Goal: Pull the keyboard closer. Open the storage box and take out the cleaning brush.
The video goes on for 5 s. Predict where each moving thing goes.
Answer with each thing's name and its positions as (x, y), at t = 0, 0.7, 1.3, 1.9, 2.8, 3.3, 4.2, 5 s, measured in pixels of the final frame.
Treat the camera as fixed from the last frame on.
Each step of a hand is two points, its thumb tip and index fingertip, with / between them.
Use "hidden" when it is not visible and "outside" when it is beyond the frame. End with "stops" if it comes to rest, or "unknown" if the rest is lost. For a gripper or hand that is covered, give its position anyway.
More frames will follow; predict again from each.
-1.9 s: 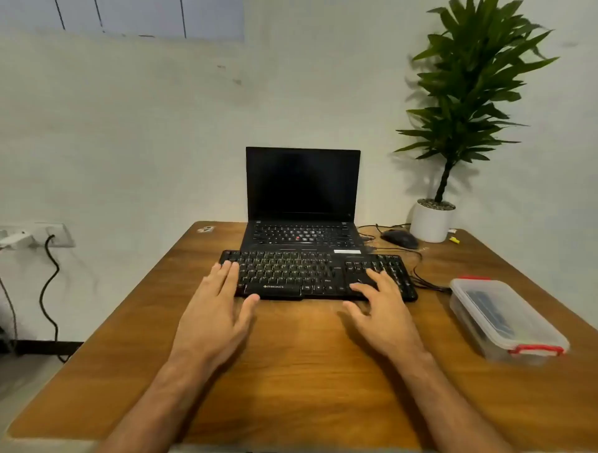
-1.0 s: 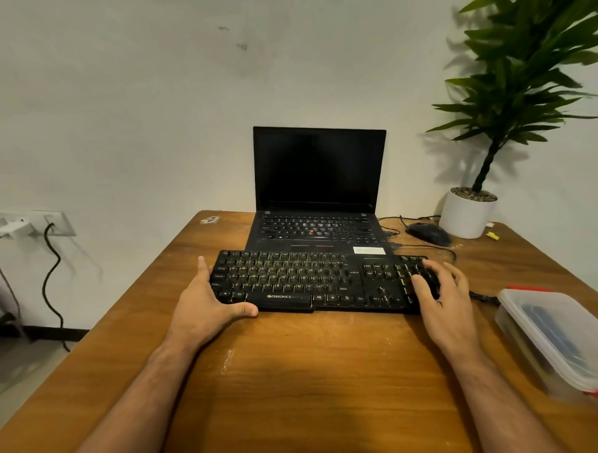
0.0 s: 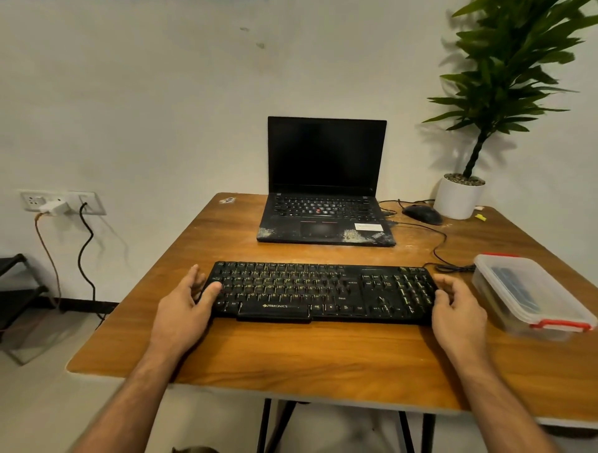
clear plastic box lid: (531, 290) (531, 290) (531, 290) (539, 289) (520, 285) (574, 281) (571, 305) outside
left hand: (220, 281)/(194, 259) (201, 285)/(202, 270) (421, 304)/(427, 296) (514, 272)/(501, 249) (490, 261)/(472, 245) (498, 265)/(472, 249) (492, 283)/(489, 258) (499, 282)/(483, 255)
right hand: (443, 290)/(437, 274) (443, 292)/(435, 276) (554, 292)/(546, 279) (554, 314)/(581, 283) (514, 309)/(564, 280) outside outside (497, 274)/(518, 277)

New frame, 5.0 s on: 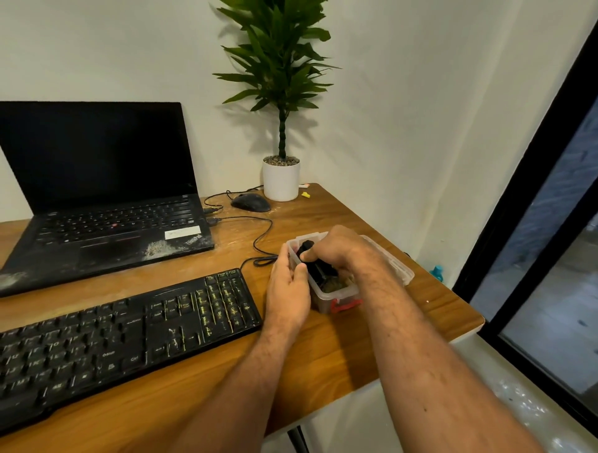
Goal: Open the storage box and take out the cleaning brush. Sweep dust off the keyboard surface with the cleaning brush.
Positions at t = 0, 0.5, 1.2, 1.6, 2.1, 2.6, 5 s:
black cleaning brush: (319, 266) (331, 227) (101, 282) outside outside outside outside
left hand: (302, 263)/(289, 238) (301, 266)/(284, 239) outside outside outside outside unknown
right hand: (300, 254)/(318, 252) (341, 212)/(339, 214) (80, 294)/(86, 271) outside outside outside outside

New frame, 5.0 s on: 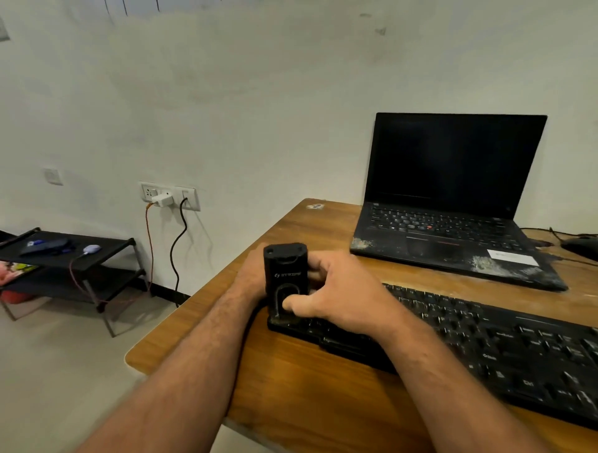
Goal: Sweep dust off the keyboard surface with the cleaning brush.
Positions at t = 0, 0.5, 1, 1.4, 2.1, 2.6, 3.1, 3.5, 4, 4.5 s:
black cleaning brush: (287, 282) (296, 272) (315, 262) (324, 260) (337, 248) (339, 247) (332, 247) (332, 249) (333, 251) (338, 249)
right hand: (286, 302)/(278, 269) (292, 293)/(286, 260) (307, 281)/(306, 251) (318, 274)/(319, 247) (330, 262)/(333, 239) (331, 259)/(334, 238) (327, 260)/(328, 237) (328, 264)/(331, 243) stops

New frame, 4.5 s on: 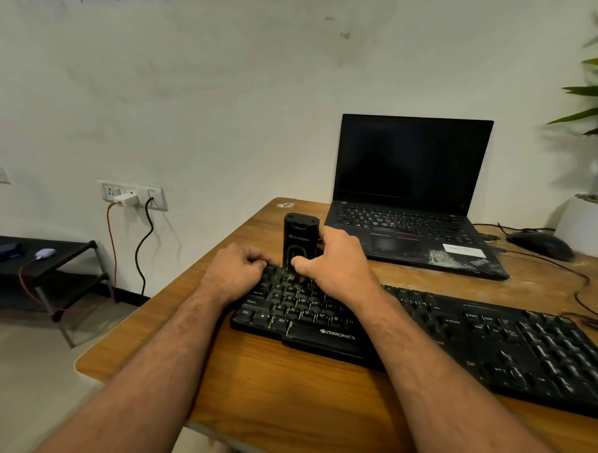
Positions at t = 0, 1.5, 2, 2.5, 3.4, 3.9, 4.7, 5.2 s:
black cleaning brush: (301, 246) (313, 248) (289, 261) (282, 272) (284, 281) (289, 284) (289, 271) (305, 252)
left hand: (264, 261)/(275, 265) (264, 262)/(276, 265) (266, 263)/(277, 267) (267, 264)/(273, 271) (267, 261)/(273, 270) (266, 262)/(276, 266) (265, 260)/(276, 265) (261, 257)/(274, 247)
right hand: (292, 259)/(297, 238) (307, 265)/(310, 243) (285, 277)/(283, 249) (278, 289)/(271, 262) (279, 303)/(270, 274) (286, 308)/(272, 279) (283, 290)/(277, 261) (296, 269)/(302, 244)

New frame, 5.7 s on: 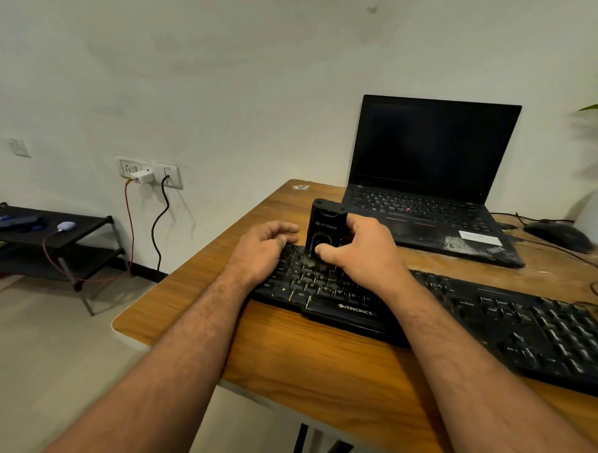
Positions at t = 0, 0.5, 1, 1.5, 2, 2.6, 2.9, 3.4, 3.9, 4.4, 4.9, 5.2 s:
black cleaning brush: (326, 232) (318, 242) (319, 236) (325, 241) (326, 241) (327, 236) (317, 231) (346, 228) (358, 225) (367, 229) (368, 231) (362, 231)
left hand: (283, 234)/(300, 229) (283, 240)/(299, 235) (284, 245)/(303, 234) (288, 244)/(304, 238) (294, 247)/(306, 240) (294, 248)/(306, 241) (295, 248)/(306, 242) (298, 247)/(306, 241) (303, 251)/(307, 241) stops
right hand: (317, 247)/(323, 224) (313, 256)/(316, 233) (311, 252)/(316, 231) (316, 258)/(318, 235) (319, 258)/(322, 232) (318, 251)/(321, 225) (312, 246)/(317, 225) (337, 241)/(343, 218) (348, 239)/(355, 219) (358, 242)/(365, 220) (360, 243)/(367, 224) (356, 244)/(359, 218)

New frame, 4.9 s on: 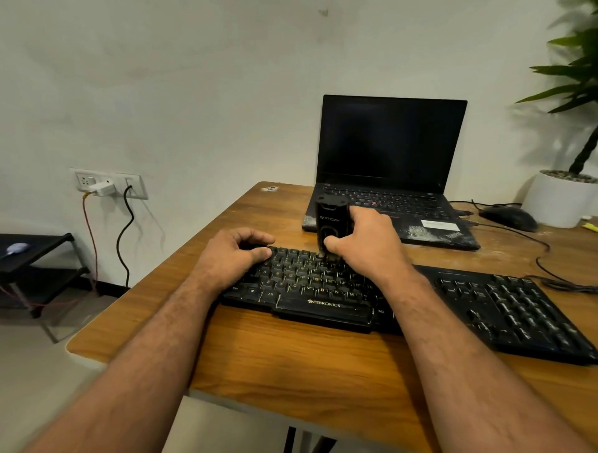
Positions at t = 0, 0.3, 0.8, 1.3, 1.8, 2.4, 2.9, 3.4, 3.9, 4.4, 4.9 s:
black cleaning brush: (333, 226) (327, 226) (275, 237) (288, 237) (291, 238) (282, 250) (287, 245) (292, 240) (313, 227) (325, 224) (338, 224)
left hand: (272, 252)/(275, 241) (272, 252)/(275, 241) (257, 247)/(273, 243) (260, 247)/(274, 243) (258, 247)/(274, 245) (266, 250)/(275, 243) (274, 255)/(277, 243) (272, 254)/(276, 243) (275, 257)/(282, 242) (274, 257)/(281, 242) (271, 254)/(278, 242)
right hand: (326, 238)/(331, 219) (322, 239)/(323, 215) (271, 250)/(273, 224) (284, 253)/(283, 224) (286, 258)/(282, 225) (280, 270)/(272, 238) (283, 265)/(277, 233) (287, 258)/(284, 229) (305, 240)/(311, 220) (317, 237)/(323, 217) (330, 238)/(335, 216)

